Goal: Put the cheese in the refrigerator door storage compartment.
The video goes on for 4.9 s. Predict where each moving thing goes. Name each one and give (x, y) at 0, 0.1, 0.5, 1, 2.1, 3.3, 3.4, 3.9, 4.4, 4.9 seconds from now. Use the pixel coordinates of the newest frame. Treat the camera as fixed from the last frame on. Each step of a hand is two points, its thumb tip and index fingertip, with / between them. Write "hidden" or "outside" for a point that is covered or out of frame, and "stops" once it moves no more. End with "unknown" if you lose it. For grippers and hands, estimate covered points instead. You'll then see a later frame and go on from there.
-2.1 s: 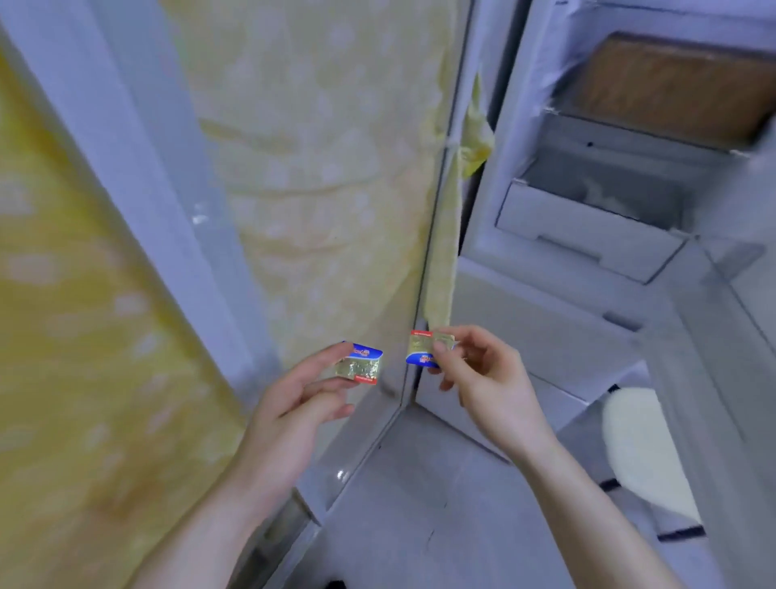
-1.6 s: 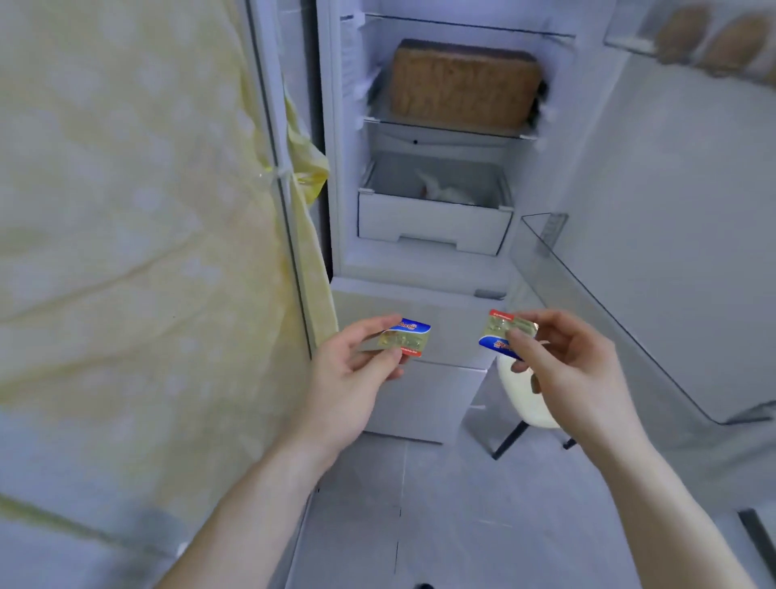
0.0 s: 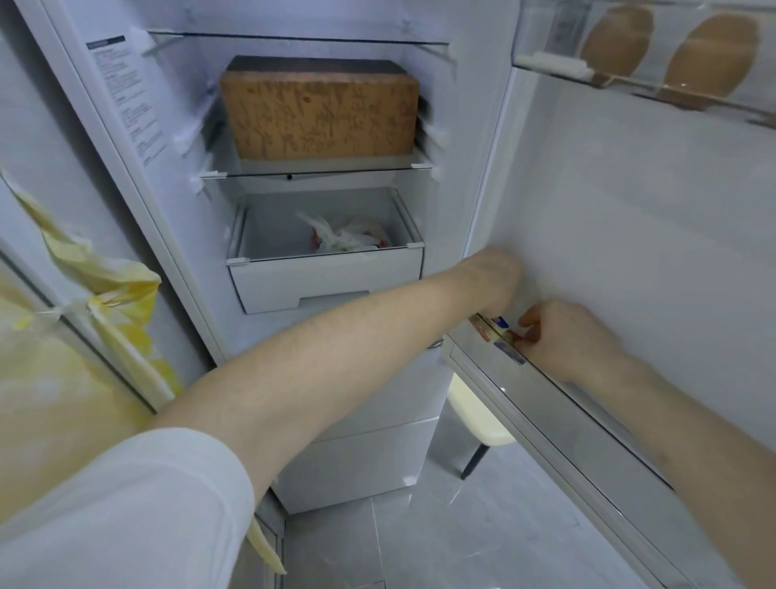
right hand: (509, 344)/(523, 328) (515, 343)/(526, 322) (405, 325)/(387, 293) (231, 396)/(194, 335) unknown

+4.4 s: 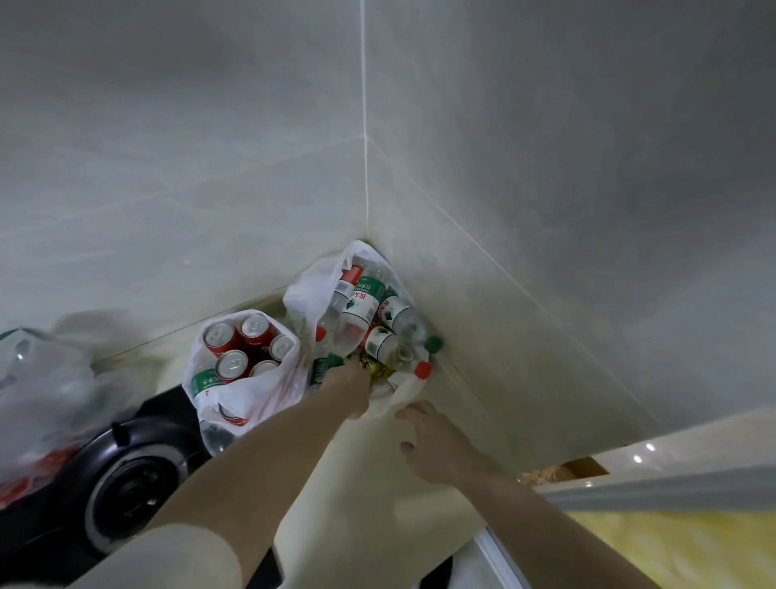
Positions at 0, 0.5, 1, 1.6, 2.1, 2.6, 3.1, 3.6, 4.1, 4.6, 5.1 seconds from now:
small blue and gold cheese packet: hidden hidden (293, 414) (281, 418) (271, 437) (398, 462) outside hidden hidden hidden hidden
small blue and gold cheese packet: hidden (369, 391) (354, 391) (355, 395) (367, 393) (521, 507) outside hidden hidden hidden hidden
left hand: (353, 394)/(351, 378) (343, 409)/(363, 391) (265, 457)/(305, 423) (262, 451)/(294, 427) (248, 475)/(285, 447) (381, 483)/(409, 480) outside unknown
right hand: (403, 439)/(397, 409) (384, 421)/(381, 395) (358, 403)/(358, 394) (355, 401)/(361, 398) (374, 403)/(373, 400) (533, 529)/(541, 511) outside unknown

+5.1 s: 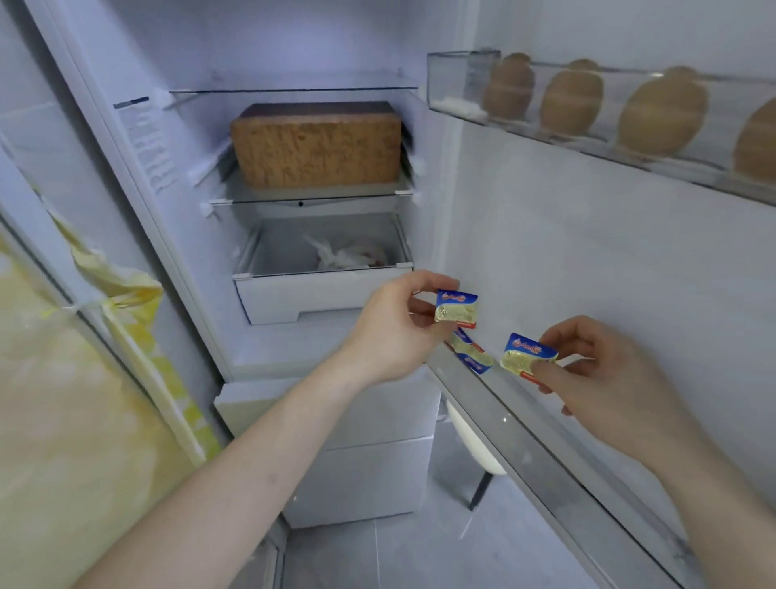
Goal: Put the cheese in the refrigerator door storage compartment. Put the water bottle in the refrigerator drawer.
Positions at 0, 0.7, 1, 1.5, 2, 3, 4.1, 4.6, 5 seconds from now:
small blue and gold cheese packet: (456, 308) (496, 354) (498, 366) (499, 371) (499, 372) (499, 372) hidden hidden hidden
small blue and gold cheese packet: (527, 358) (524, 391) (521, 396) (525, 406) (524, 393) (491, 399) hidden hidden hidden
left hand: (447, 327)/(457, 293) (485, 360)/(502, 339) (488, 371)/(503, 352) (491, 367)/(507, 350) (452, 332)/(469, 339) (247, 470)/(234, 410) unknown
right hand: (524, 364)/(538, 351) (517, 389)/(552, 393) (520, 396)/(548, 399) (525, 395)/(570, 425) (525, 402)/(549, 413) (287, 475)/(288, 398) unknown

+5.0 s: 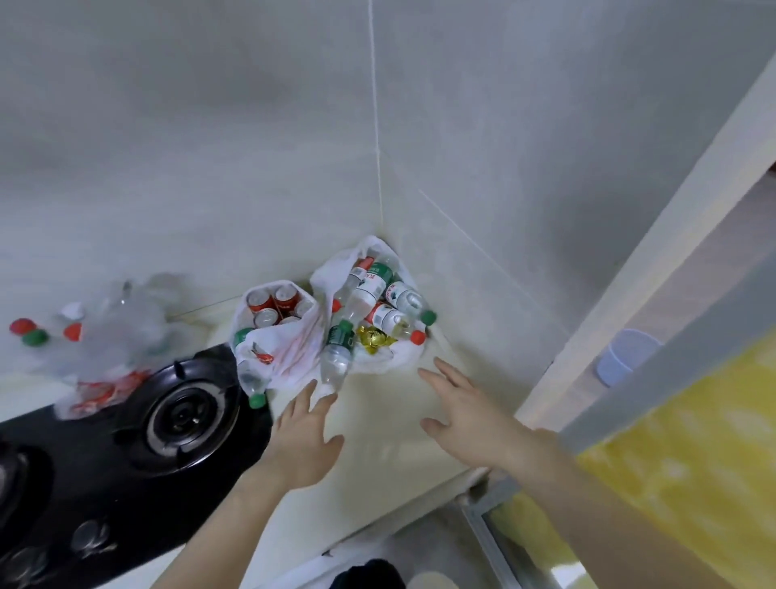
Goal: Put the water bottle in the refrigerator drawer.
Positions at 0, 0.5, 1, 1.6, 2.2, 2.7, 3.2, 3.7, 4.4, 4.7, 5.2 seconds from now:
water bottle with red cap and red-white label: (392, 322) (392, 322) (392, 322) (391, 321) (392, 320) (396, 314) (404, 316) (430, 389) (566, 567) outside hidden
water bottle with green cap and green-white label: (363, 298) (363, 298) (363, 298) (363, 298) (363, 298) (368, 304) (365, 311) (363, 326) (384, 372) outside outside
left hand: (341, 434)/(334, 390) (312, 423)/(308, 387) (326, 421)/(331, 390) (331, 410)/(337, 382) (337, 395)/(339, 371) (355, 361)/(363, 343) (352, 373)/(358, 355) (356, 388)/(360, 368) (401, 381)/(400, 368) outside/(595, 582) outside
right hand: (421, 417)/(420, 363) (386, 380)/(387, 340) (403, 360)/(410, 330) (406, 337)/(413, 338) (411, 334)/(417, 328) (406, 311)/(407, 311) (419, 308)/(419, 301) (435, 367)/(442, 371) (577, 533)/(581, 532) outside unknown

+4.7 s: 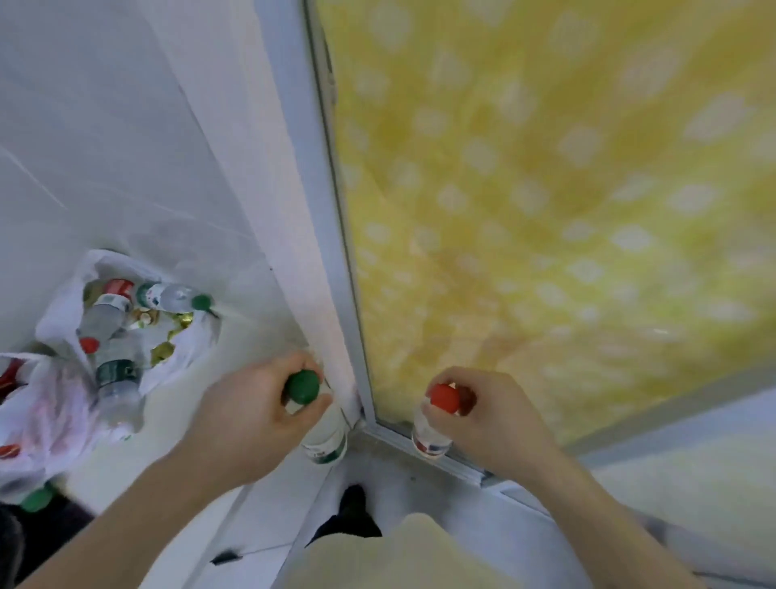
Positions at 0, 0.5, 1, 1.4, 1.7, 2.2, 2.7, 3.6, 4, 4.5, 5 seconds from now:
water bottle with red cap and red-white label: (435, 426) (708, 538) outside hidden hidden hidden hidden hidden hidden hidden hidden
water bottle with green cap and green-white label: (320, 427) (617, 449) outside hidden hidden hidden hidden hidden hidden hidden hidden
left hand: (331, 396)/(312, 393) (636, 475)/(639, 450) outside unknown
right hand: (427, 408)/(432, 404) (712, 533)/(721, 530) outside unknown

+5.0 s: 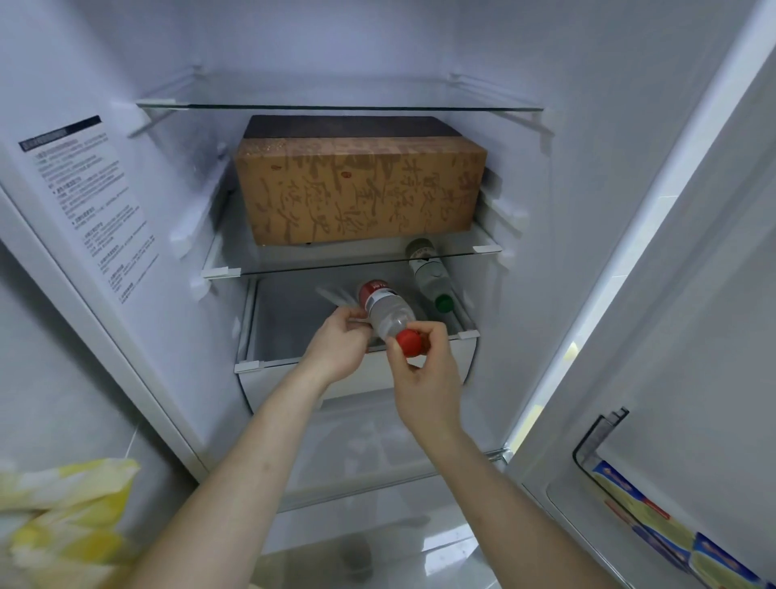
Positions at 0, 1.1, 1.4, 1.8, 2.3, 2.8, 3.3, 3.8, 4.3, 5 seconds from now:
water bottle with red cap and red-white label: (389, 313) (399, 271) (397, 276) (397, 276) hidden hidden hidden hidden hidden hidden
left hand: (369, 326)/(369, 313) (395, 311)/(397, 279) (372, 389)/(382, 353) outside/(318, 522) unknown
right hand: (390, 341)/(407, 330) (409, 378)/(420, 354) (395, 433)/(402, 395) (375, 515)/(367, 461) outside unknown

